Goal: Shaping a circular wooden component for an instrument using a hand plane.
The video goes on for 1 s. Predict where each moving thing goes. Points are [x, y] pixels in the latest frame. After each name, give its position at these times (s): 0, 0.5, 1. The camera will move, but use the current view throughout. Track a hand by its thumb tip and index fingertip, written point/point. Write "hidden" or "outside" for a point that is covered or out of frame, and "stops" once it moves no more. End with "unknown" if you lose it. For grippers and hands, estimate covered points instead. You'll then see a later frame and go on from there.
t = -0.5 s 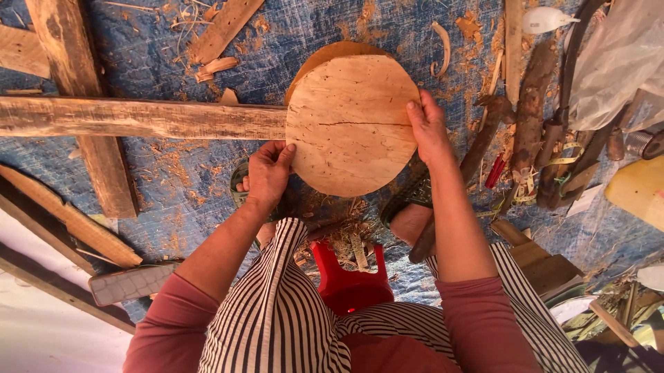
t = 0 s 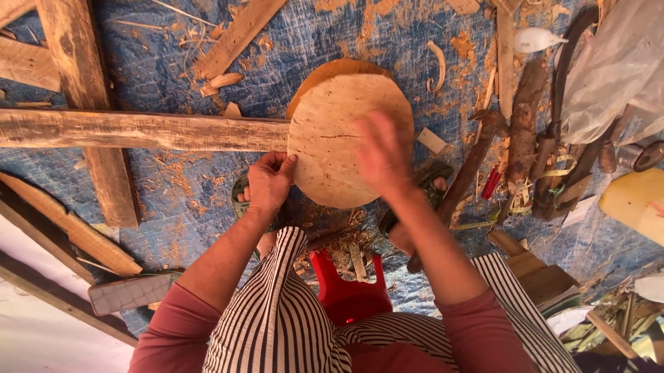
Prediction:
left hand: [295, 156]/[294, 162] [293, 152]/[293, 156] [305, 165]/[303, 155]
right hand: [354, 140]/[353, 118] [299, 166]/[291, 132] [406, 161]/[425, 137]

